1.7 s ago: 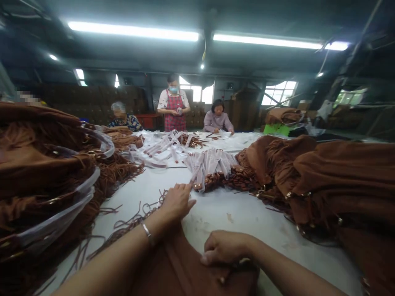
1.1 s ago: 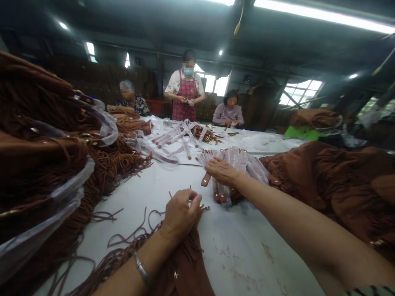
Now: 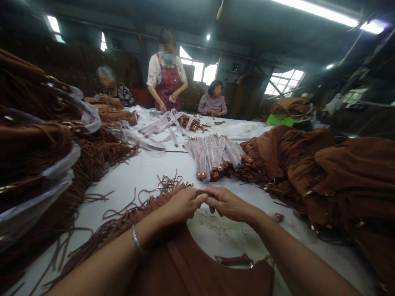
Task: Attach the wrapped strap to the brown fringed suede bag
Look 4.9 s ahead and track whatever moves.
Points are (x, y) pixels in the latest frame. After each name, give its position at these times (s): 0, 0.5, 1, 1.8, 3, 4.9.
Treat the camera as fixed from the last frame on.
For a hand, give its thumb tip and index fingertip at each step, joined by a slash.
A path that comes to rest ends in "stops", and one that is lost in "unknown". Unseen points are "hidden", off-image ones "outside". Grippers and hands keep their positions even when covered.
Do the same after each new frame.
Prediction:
brown fringed suede bag: (164, 271) (170, 271) (185, 294) (181, 282) outside hidden
plastic-wrapped brown strap: (238, 209) (256, 221) (237, 193) (251, 224) (242, 236) (273, 223)
left hand: (206, 195)/(198, 204) (197, 187)/(190, 190) (211, 194)/(199, 192) (212, 214)/(204, 211) (213, 219)/(203, 206) unknown
right hand: (204, 200)/(201, 203) (201, 213)/(208, 216) (230, 178)/(218, 177) (213, 190)/(213, 202) (210, 197)/(212, 205) (228, 203)/(231, 212)

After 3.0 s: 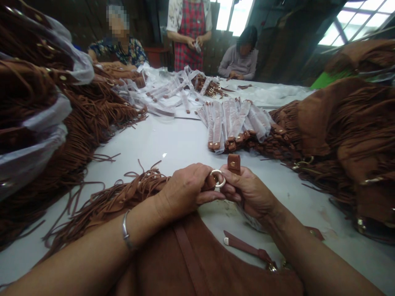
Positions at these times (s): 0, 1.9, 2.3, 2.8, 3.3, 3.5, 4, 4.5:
brown fringed suede bag: (170, 267) hidden (173, 238) (174, 237) (172, 239) (171, 239) (173, 238) (174, 243)
plastic-wrapped brown strap: (262, 224) (315, 216) (312, 215) (304, 209) (296, 208) (295, 208) (295, 210) (297, 212)
right hand: (222, 170)/(224, 180) (248, 181)/(249, 192) (245, 193)/(246, 200) (242, 204)/(241, 209) (240, 211)/(240, 214) (237, 209)/(239, 213) (231, 196)/(239, 203) (234, 194)/(239, 199)

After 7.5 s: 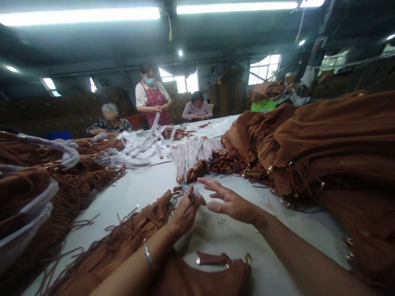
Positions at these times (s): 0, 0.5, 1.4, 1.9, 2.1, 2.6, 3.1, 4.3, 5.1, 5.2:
brown fringed suede bag: (145, 271) (149, 248) outside (128, 291) (123, 279) (118, 280) (111, 282) (125, 282) (122, 287) (121, 288)
plastic-wrapped brown strap: (188, 192) (209, 213) (215, 213) (205, 209) (199, 206) (193, 210) (185, 217) (202, 211) (196, 212) (196, 213)
left hand: (200, 194)/(202, 204) (213, 234)/(209, 222) (238, 282)/(222, 268) (200, 277)/(206, 258) (198, 269)/(202, 251) (201, 257)/(190, 241) (203, 264)/(201, 235) (195, 230)/(212, 257) (185, 226)/(196, 248) (186, 226)/(198, 247)
right hand: (208, 206)/(199, 181) (204, 193)/(202, 203) (210, 201)/(214, 212) (206, 212)/(214, 225) (202, 214)/(212, 226) (195, 232)/(199, 231) (189, 229)/(193, 240) (197, 246)/(209, 243) (195, 228)/(198, 229) (195, 236)/(196, 233)

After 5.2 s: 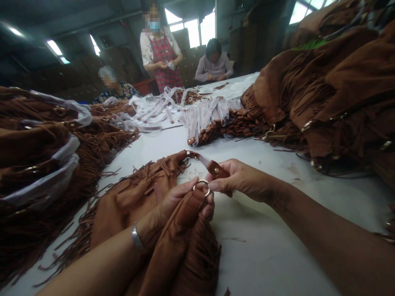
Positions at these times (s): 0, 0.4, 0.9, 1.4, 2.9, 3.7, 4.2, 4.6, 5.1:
brown fringed suede bag: (139, 218) (135, 219) (138, 244) (135, 228) (130, 234) (125, 233) (124, 231) (122, 229) (102, 176)
plastic-wrapped brown strap: (210, 166) (208, 170) (213, 172) (203, 165) (199, 176) (196, 178) (193, 179) (192, 177) (197, 172)
left hand: (199, 178)/(211, 197) (203, 207)/(194, 177) (215, 199)/(207, 198) (218, 206)/(211, 202) (219, 215)/(209, 212) (212, 217)/(208, 211) (213, 224)/(206, 213) (208, 211)/(202, 209) (178, 174)/(190, 144)
right hand: (208, 186)/(209, 185) (205, 183)/(214, 184) (206, 191)/(217, 192) (208, 170)/(218, 184) (207, 189)/(224, 199) (205, 189)/(222, 203) (206, 191)/(225, 206) (204, 183)/(217, 201) unknown

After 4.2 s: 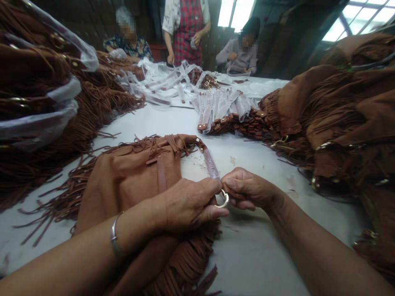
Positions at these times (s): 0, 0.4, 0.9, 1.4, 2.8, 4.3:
brown fringed suede bag: (133, 197) (131, 195) (131, 134) (137, 176) (152, 153) (123, 185)
plastic-wrapped brown strap: (211, 165) (211, 162) (219, 159) (228, 155) (245, 151) (231, 165)
left hand: (227, 212)/(217, 201) (224, 199)/(213, 196) (216, 156)/(230, 129) (227, 182)/(227, 178) (272, 178)/(252, 177) (227, 214)/(209, 210)
right hand: (225, 180)/(237, 199) (226, 172)/(231, 192) unknown

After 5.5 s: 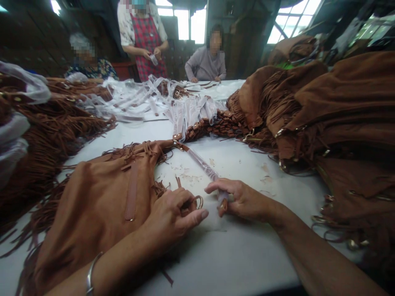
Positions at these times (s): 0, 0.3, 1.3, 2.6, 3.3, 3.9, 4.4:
plastic-wrapped brown strap: (206, 169) (207, 168) (208, 158) (207, 166) (201, 174) (194, 174) (192, 176)
left hand: (207, 209)/(191, 215) (206, 209)/(192, 216) (203, 213)/(194, 220) (204, 217)/(195, 219) (206, 220)/(196, 223) (203, 217)/(194, 219) (200, 219)/(193, 217)
right hand: (223, 205)/(207, 193) (220, 206)/(221, 200) (219, 196)/(205, 190) (220, 208)/(210, 201) (210, 215)/(203, 202) (208, 203)/(204, 194) (213, 203)/(215, 205)

